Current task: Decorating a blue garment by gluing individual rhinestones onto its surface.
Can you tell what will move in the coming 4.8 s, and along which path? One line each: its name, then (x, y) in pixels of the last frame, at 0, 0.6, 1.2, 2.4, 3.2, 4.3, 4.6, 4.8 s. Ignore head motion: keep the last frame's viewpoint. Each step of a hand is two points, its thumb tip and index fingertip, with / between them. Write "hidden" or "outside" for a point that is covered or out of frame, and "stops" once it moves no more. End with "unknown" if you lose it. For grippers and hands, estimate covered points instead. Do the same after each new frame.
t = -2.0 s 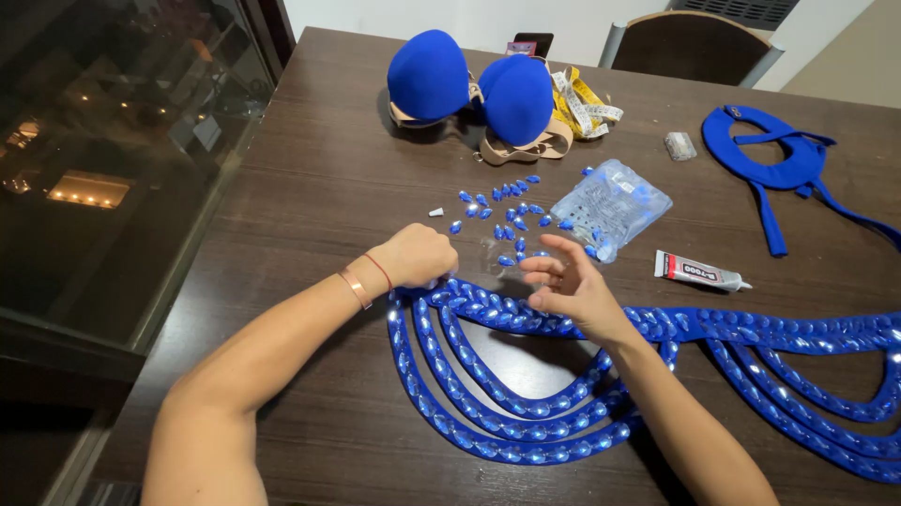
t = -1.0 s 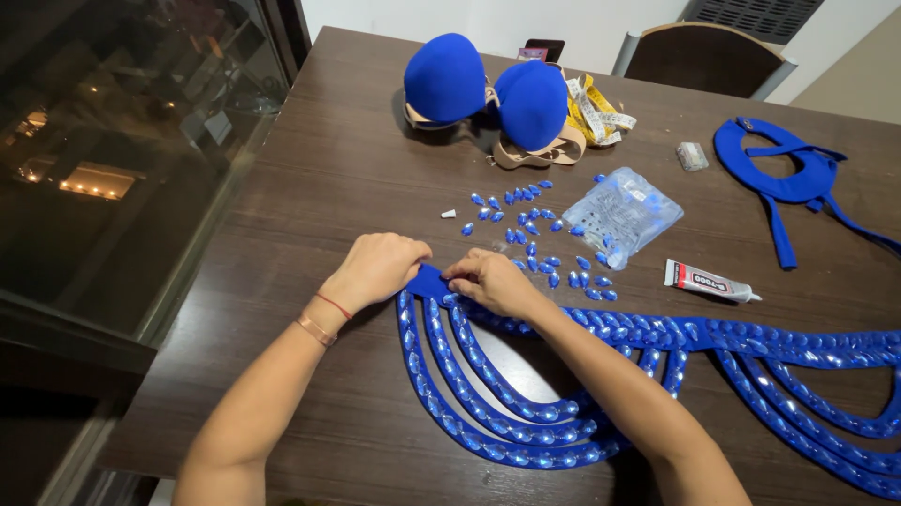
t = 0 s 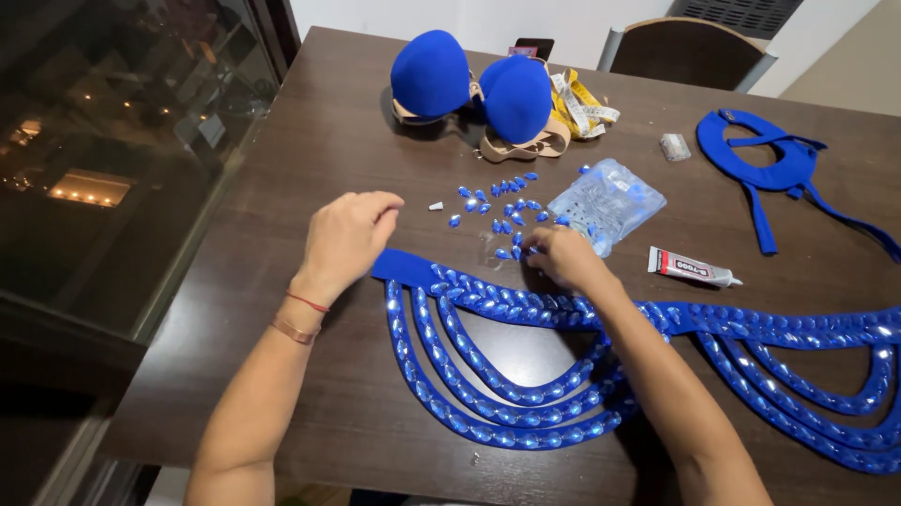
glue tube: (691, 268) (691, 268) (691, 268) (702, 223) (615, 257) stops
blue teardrop rhinestone: (531, 252) (514, 264) (525, 285) (515, 280) (525, 287) stops
left hand: (392, 213)/(398, 205) (511, 277)/(509, 261) (533, 296)/(526, 279) (517, 290)/(513, 271) (523, 293)/(522, 276) stops
right hand: (529, 260)/(527, 247) (510, 274)/(524, 249) (538, 289)/(529, 277) (699, 231)/(693, 205) (674, 231)/(612, 256) (662, 223)/(608, 256) stops

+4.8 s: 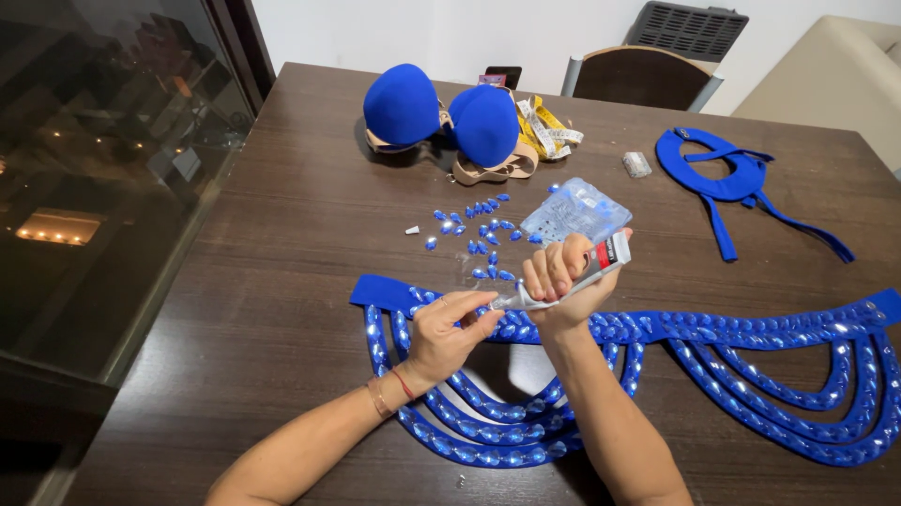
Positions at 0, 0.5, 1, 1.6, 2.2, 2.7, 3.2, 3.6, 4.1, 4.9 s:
glue tube: (574, 274) (605, 247) (634, 267) (648, 275) stops
blue teardrop rhinestone: (496, 305) (484, 297) (406, 267) hidden hidden hidden hidden hidden hidden hidden
left hand: (496, 310)/(493, 294) (490, 305)/(483, 287) (412, 272)/(402, 263) (404, 307)/(398, 309) (406, 308)/(400, 309) (397, 295)/(390, 293) (376, 291)/(363, 293) (378, 304)/(378, 300) (383, 298)/(371, 295) (420, 267)/(424, 262)
right hand: (627, 243)/(577, 275) (662, 229)/(597, 242) (616, 263)/(647, 274) (625, 260)/(645, 231) (620, 271)/(642, 231) (514, 286)/(516, 255) (400, 311)/(399, 308) (399, 308)/(405, 308) (480, 242)/(481, 216) (471, 244)/(475, 218)

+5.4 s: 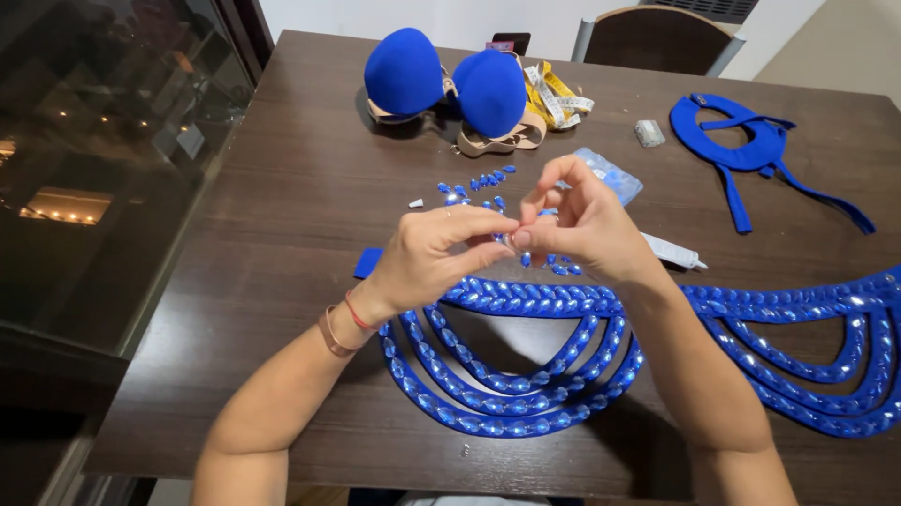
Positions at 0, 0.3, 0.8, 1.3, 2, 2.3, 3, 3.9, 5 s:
glue tube: (669, 252) (669, 252) (671, 246) (629, 164) (592, 227) (587, 228) (582, 232) (634, 211) (667, 238)
blue teardrop rhinestone: (511, 239) (522, 241) (436, 193) (506, 213) (512, 250) (511, 249) (511, 247) (506, 239) (464, 229)
left hand: (510, 247)/(519, 224) (522, 252)/(525, 231) (442, 204)/(433, 181) (510, 224)/(501, 205) (517, 262)/(514, 242) (515, 261)/(513, 240) (516, 258)/(511, 237) (508, 252)/(503, 229) (469, 239)/(465, 214)
right hand: (518, 243)/(539, 184) (535, 240)/(549, 192) (651, 236)/(633, 222) (673, 145)/(646, 150) (676, 190)/(632, 204) (677, 186)/(625, 207) (676, 186)/(616, 209) (737, 184)/(672, 189) (463, 249)/(469, 192)

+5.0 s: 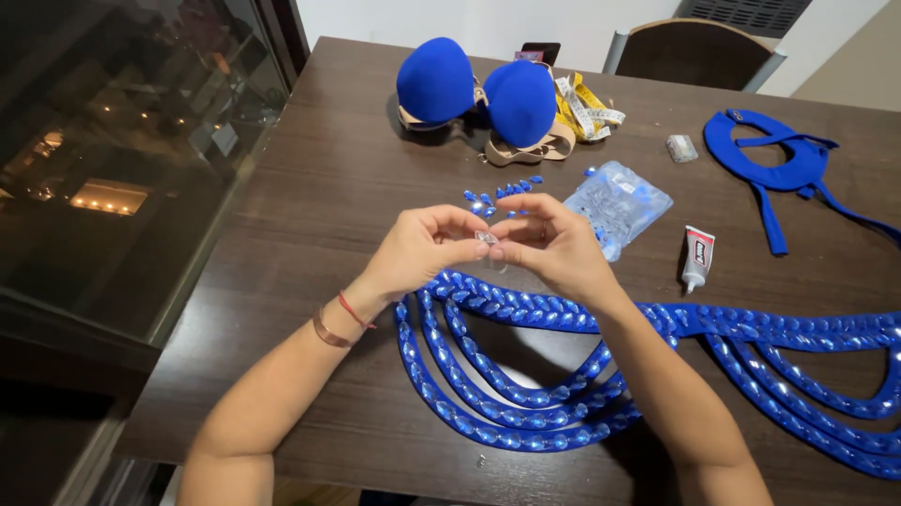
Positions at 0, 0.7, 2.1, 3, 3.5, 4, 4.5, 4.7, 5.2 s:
blue teardrop rhinestone: (487, 239) (496, 230) (429, 268) (429, 269) (428, 270) hidden hidden hidden hidden
left hand: (492, 249)/(489, 224) (482, 228)/(493, 222) (422, 269)/(429, 264) (423, 270)/(427, 261) (421, 272)/(426, 263) (421, 291)/(424, 262) stops
right hand: (485, 259)/(494, 202) (504, 238)/(510, 202) (532, 271)/(538, 239) (456, 280)/(441, 263) (445, 285)/(431, 274) (524, 254)/(508, 237) (496, 306)/(483, 276) (483, 303)/(477, 272) (484, 300)/(480, 272)

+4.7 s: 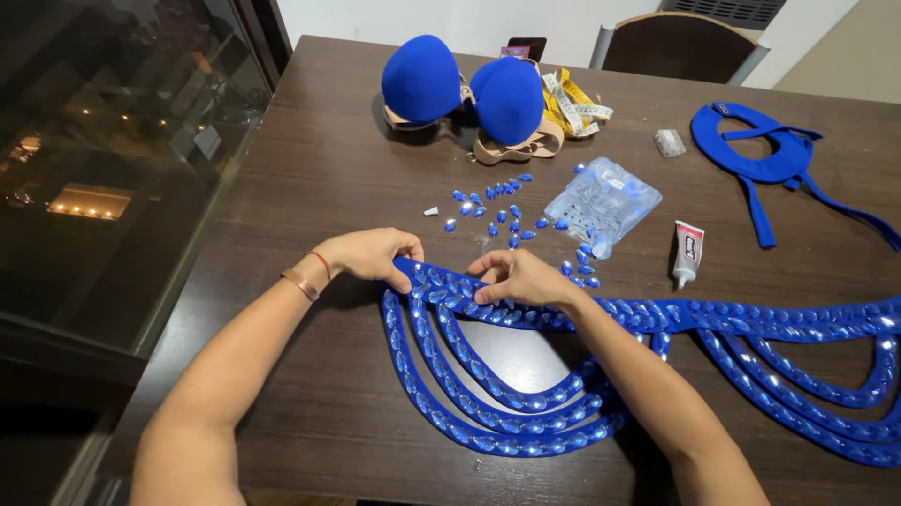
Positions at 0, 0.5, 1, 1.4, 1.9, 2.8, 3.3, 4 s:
left hand: (412, 295)/(415, 271) (411, 297)/(415, 272) (412, 298)/(416, 274) (410, 296)/(414, 273) (409, 296)/(414, 273) (411, 296)/(415, 274) (414, 287)/(423, 255) (412, 300)/(408, 275)
right hand: (477, 305)/(470, 274) (478, 302)/(473, 274) (460, 300)/(455, 271) (501, 283)/(493, 266) (488, 305)/(483, 265) (519, 286)/(509, 256) (496, 295)/(490, 267) (458, 282)/(452, 254)

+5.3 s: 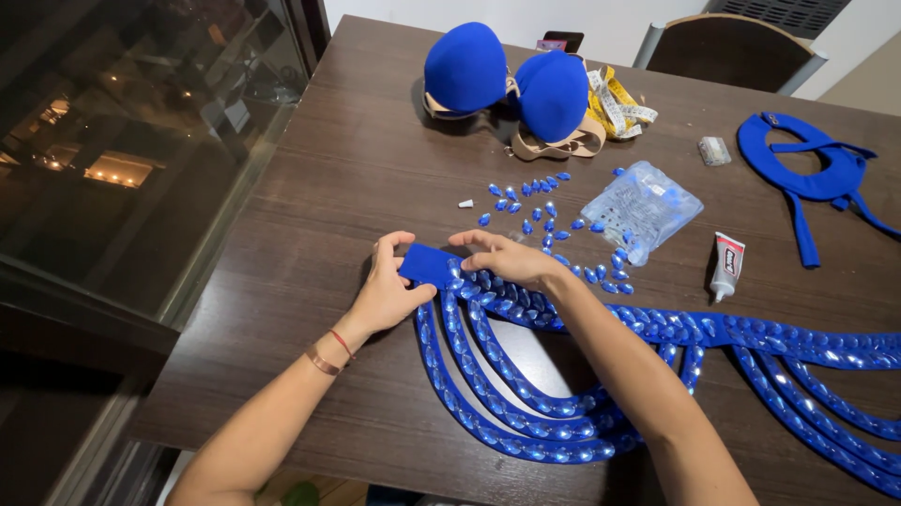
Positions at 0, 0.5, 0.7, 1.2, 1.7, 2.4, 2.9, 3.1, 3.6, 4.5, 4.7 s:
left hand: (433, 294)/(411, 240) (435, 291)/(414, 241) (434, 292)/(415, 242) (435, 293)/(415, 242) (433, 292)/(416, 243) (430, 288)/(415, 242) (511, 347)/(504, 289) (512, 348)/(501, 292) (542, 366)/(530, 303) (579, 376)/(577, 318) (568, 333)/(579, 284)
right hand: (461, 264)/(451, 241) (446, 295)/(447, 237) (444, 294)/(445, 236) (443, 275)/(452, 230) (449, 266)/(450, 230) (483, 235)/(484, 213) (509, 375)/(525, 303) (508, 375)/(525, 303) (536, 374)/(561, 306) (594, 335)/(626, 289) (635, 273)/(646, 252)

